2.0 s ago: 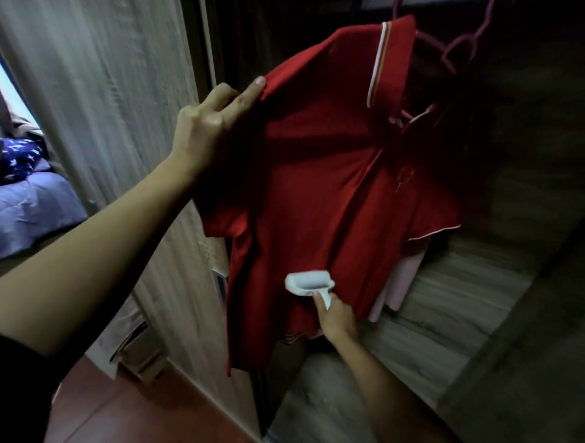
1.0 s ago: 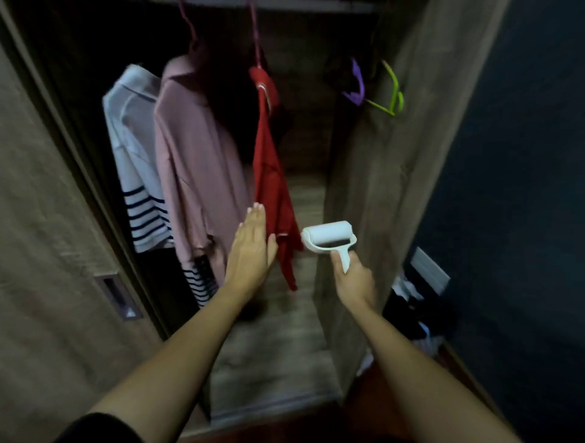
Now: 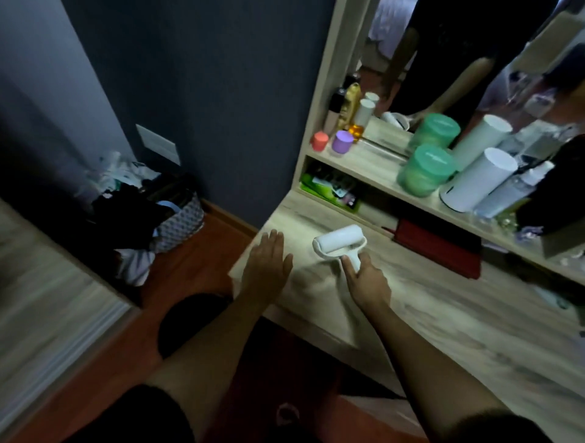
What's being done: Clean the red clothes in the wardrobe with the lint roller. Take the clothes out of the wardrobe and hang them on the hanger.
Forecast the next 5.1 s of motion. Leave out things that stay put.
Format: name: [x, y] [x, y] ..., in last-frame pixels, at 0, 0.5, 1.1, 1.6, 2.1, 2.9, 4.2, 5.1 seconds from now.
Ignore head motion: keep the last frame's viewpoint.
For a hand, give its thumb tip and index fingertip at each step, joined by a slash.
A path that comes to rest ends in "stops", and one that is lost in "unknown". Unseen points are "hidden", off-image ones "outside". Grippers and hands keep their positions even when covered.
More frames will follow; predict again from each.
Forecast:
white lint roller: [340, 243] [366, 245] [364, 246] hidden hidden hidden hidden hidden
left hand: [287, 259]/[278, 259] [330, 258]/[317, 240] [319, 229]/[305, 210] outside unknown
right hand: [345, 255]/[357, 255] [373, 255]/[376, 255] [355, 243]/[361, 241] [60, 47]/[52, 4] unknown

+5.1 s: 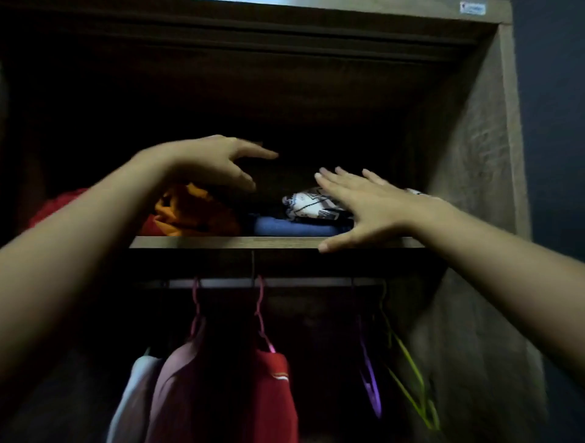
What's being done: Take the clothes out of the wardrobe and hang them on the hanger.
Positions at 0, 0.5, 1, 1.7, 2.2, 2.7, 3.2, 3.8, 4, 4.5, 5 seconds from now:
orange T-shirt: [187, 214] [220, 192] [211, 130] outside outside hidden hidden hidden hidden hidden hidden
left hand: [249, 200]/[269, 159] [216, 186]/[229, 160] [194, 162]/[199, 109] outside outside outside outside outside outside outside outside
right hand: [320, 250]/[313, 172] [298, 253]/[279, 192] [288, 261]/[303, 190] outside outside outside outside outside outside outside outside

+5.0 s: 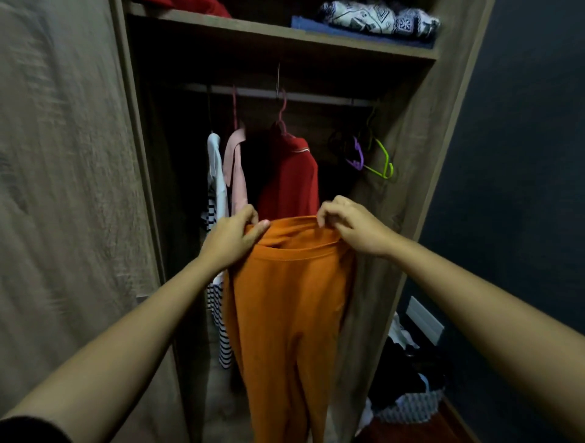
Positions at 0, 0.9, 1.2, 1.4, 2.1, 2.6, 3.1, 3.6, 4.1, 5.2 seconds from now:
orange T-shirt: [288, 320] [312, 306] [332, 274] [371, 270] [392, 253] [388, 247] [383, 263] [365, 259] [350, 299] [344, 297]
purple plastic hanger: [356, 154] [356, 154] [356, 154] [356, 154] [356, 163] [340, 163] [315, 162] [297, 182] [308, 184] [358, 180]
left hand: [274, 230]/[257, 228] [281, 229]/[282, 215] [299, 215]/[302, 203] [330, 180]/[330, 179] [366, 138]/[353, 142] [344, 125]/[336, 131] [314, 160]/[309, 169] [256, 195]/[253, 194] [261, 193]/[255, 178] [263, 264]/[259, 254]
right hand: [336, 220]/[321, 226] [372, 228]/[353, 211] [391, 196]/[372, 185] [400, 187]/[396, 176] [408, 185]/[408, 180] [406, 185]/[402, 176] [399, 185]/[394, 172] [382, 175]/[372, 162] [342, 177]/[337, 175] [392, 177]/[391, 181]

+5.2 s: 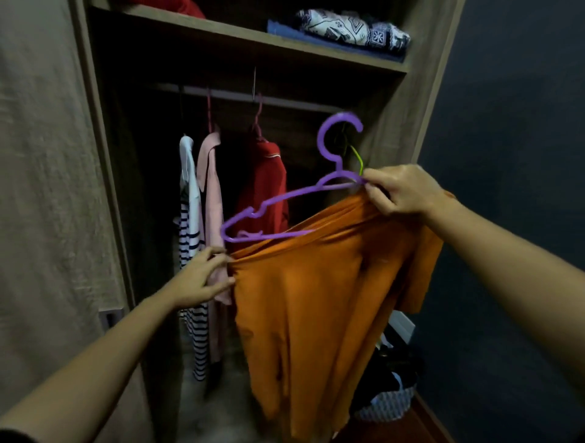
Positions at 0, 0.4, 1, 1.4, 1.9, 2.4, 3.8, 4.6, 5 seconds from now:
red polo shirt with white trim: [267, 187] [267, 187] [267, 187] [267, 187] [267, 187] [267, 187] [267, 187] [266, 232] [251, 219]
orange T-shirt: [320, 306] [291, 334] [235, 339] [241, 345] [244, 342] [248, 338] [286, 289] [326, 207] [303, 188]
purple plastic hanger: [334, 189] [301, 206] [275, 206] [264, 209] [266, 211] [269, 218] [317, 186] [315, 144] [296, 124]
left hand: [238, 274]/[234, 263] [235, 239]/[232, 211] [211, 225]/[210, 202] [208, 227]/[200, 219] [202, 226]/[193, 222] [219, 231]/[223, 216] [291, 202]/[282, 205] [272, 161]/[256, 140] [270, 159]/[254, 140]
right hand: [366, 187]/[365, 191] [329, 208]/[324, 202] [303, 214]/[300, 208] [292, 216]/[290, 212] [290, 221]/[289, 217] [295, 223]/[290, 225] [307, 199]/[304, 190] [314, 156]/[310, 144] [293, 136]/[289, 141]

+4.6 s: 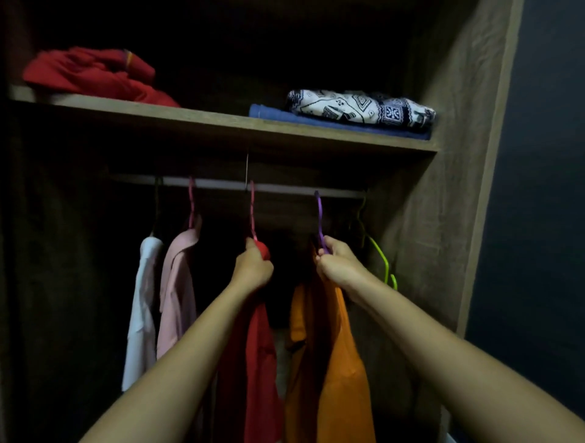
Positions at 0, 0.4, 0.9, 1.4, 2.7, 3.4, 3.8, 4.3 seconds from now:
red polo shirt with white trim: [253, 365] [235, 342] [253, 274] stops
orange T-shirt: [331, 375] [294, 326] [237, 423] stops
purple plastic hanger: [322, 237] [299, 212] stops
red polo shirt with yellow and navy trim: [96, 78] [96, 78] [96, 78] [148, 91] outside outside outside outside
left hand: [263, 264]/[245, 236] [260, 261]/[243, 235] [252, 191]/[251, 177] [177, 91]/[143, 68] outside/[98, 373] [108, 392]/[98, 354] [159, 406]/[163, 368] [175, 394]/[179, 397]
right hand: [318, 257]/[314, 240] [293, 229]/[287, 235] [278, 231]/[281, 212] [251, 153]/[265, 110] [186, 360]/[193, 338] outside/[199, 426] outside [242, 436]/outside

